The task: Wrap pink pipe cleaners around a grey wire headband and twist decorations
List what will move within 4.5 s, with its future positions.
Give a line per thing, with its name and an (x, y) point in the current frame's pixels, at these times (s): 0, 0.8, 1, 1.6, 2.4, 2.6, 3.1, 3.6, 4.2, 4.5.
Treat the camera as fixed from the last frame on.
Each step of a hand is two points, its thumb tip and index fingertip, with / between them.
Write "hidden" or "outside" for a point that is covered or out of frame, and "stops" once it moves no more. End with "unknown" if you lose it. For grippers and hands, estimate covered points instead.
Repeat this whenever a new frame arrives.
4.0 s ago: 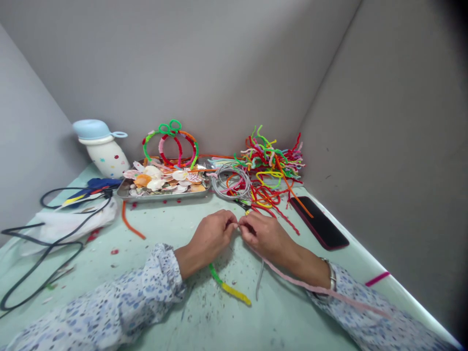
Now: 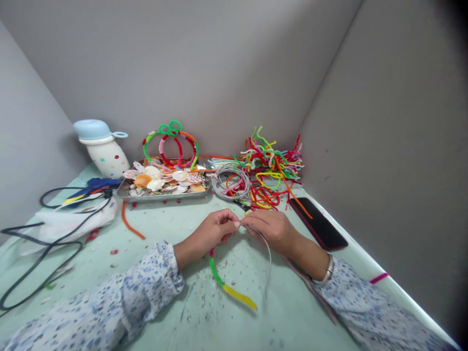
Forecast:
light pink pipe cleaner: (292, 267) (295, 264) (292, 251) (283, 217) (293, 214) (285, 204) (279, 202) (289, 213) (296, 230) (298, 234)
left hand: (243, 225)/(238, 226) (241, 221)/(239, 227) (238, 217)/(236, 221) (237, 215)/(236, 218) (236, 216)/(236, 220) (238, 216)/(236, 219) (239, 217)/(238, 219) (237, 219)/(238, 219) stops
right hand: (251, 225)/(241, 226) (247, 222)/(242, 220) (251, 215)/(245, 211) (244, 217)/(237, 216) (241, 217)/(236, 215) (243, 216)/(238, 213) (243, 218)/(237, 213) (241, 218)/(236, 215) (243, 221)/(238, 216) (244, 221)/(238, 219)

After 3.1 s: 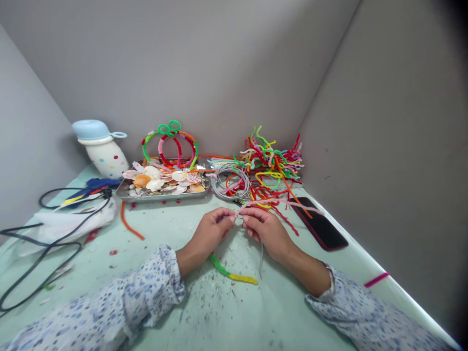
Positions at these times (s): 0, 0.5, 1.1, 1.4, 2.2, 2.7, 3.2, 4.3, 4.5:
light pink pipe cleaner: (279, 203) (289, 214) (296, 231) (298, 235) (300, 258) (290, 271) (271, 285) (273, 280) (274, 278)
left hand: (239, 218)/(238, 219) (237, 220)/(238, 220) (235, 220)/(237, 222) (235, 220)/(237, 222) (233, 223)/(237, 225) stops
right hand: (243, 218)/(238, 213) (241, 218)/(237, 216) (243, 221)/(238, 216) (244, 221)/(238, 219) (244, 225)/(236, 224) (242, 227)/(236, 228) (244, 227)/(235, 230) (246, 227)/(241, 224) (247, 226)/(242, 225)

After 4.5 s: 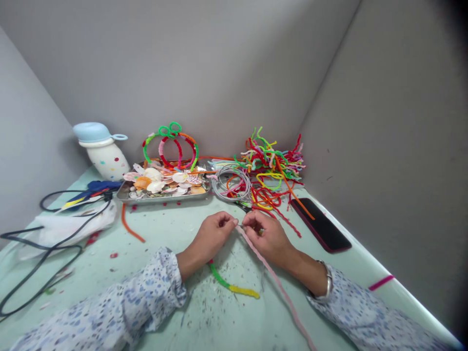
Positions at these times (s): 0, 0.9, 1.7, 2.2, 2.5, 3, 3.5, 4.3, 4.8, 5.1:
light pink pipe cleaner: (276, 281) (281, 287) (285, 289) (287, 290) (291, 290) (295, 292) (295, 291) (290, 288) (291, 294) (293, 294)

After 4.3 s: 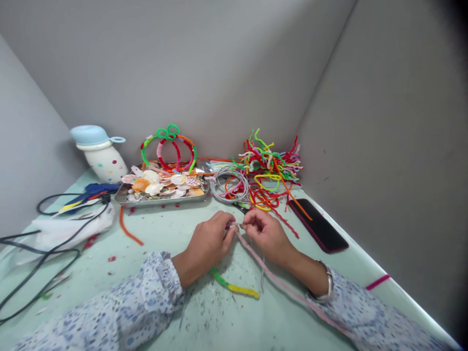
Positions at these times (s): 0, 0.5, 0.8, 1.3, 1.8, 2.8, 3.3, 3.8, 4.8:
light pink pipe cleaner: (288, 290) (289, 296) (291, 295) (313, 285) (312, 284) (296, 280) (267, 271) (282, 283) (274, 196)
left hand: (234, 228)/(236, 225) (234, 227)/(238, 229) (233, 229)/(237, 232) (236, 223)/(236, 229) (237, 226)/(237, 231) (240, 228)/(237, 233) (241, 229)/(239, 236) (243, 231)/(240, 238) (235, 221)/(236, 222)
right hand: (247, 228)/(245, 225) (240, 230)/(238, 224) (242, 230)/(238, 226) (246, 216)/(241, 217) (236, 229)/(237, 225) (243, 230)/(238, 230) (246, 232)/(238, 231) (249, 233)/(242, 234) (258, 206)/(254, 210)

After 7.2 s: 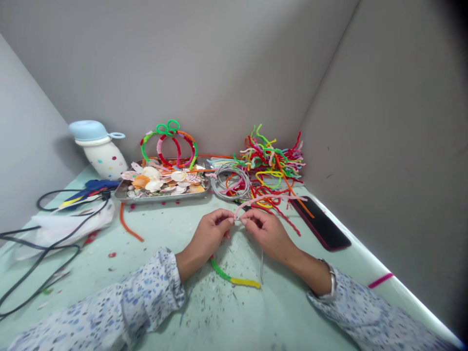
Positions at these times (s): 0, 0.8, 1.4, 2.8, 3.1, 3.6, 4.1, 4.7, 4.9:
light pink pipe cleaner: (271, 196) (281, 206) (280, 206) (286, 214) (283, 211) (283, 211) (287, 221) (287, 225) (287, 229)

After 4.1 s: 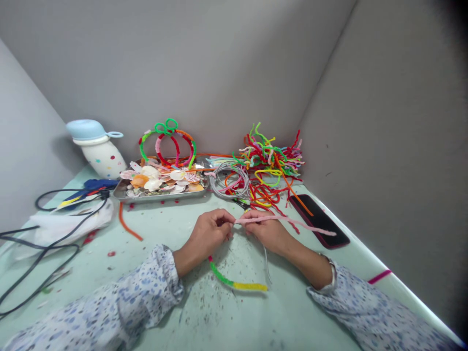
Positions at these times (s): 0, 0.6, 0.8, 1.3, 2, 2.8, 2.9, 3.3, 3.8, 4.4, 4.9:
light pink pipe cleaner: (286, 219) (286, 223) (286, 227) (287, 229) (288, 225) (284, 222) (285, 225) (287, 224) (290, 226) (294, 265) (292, 267)

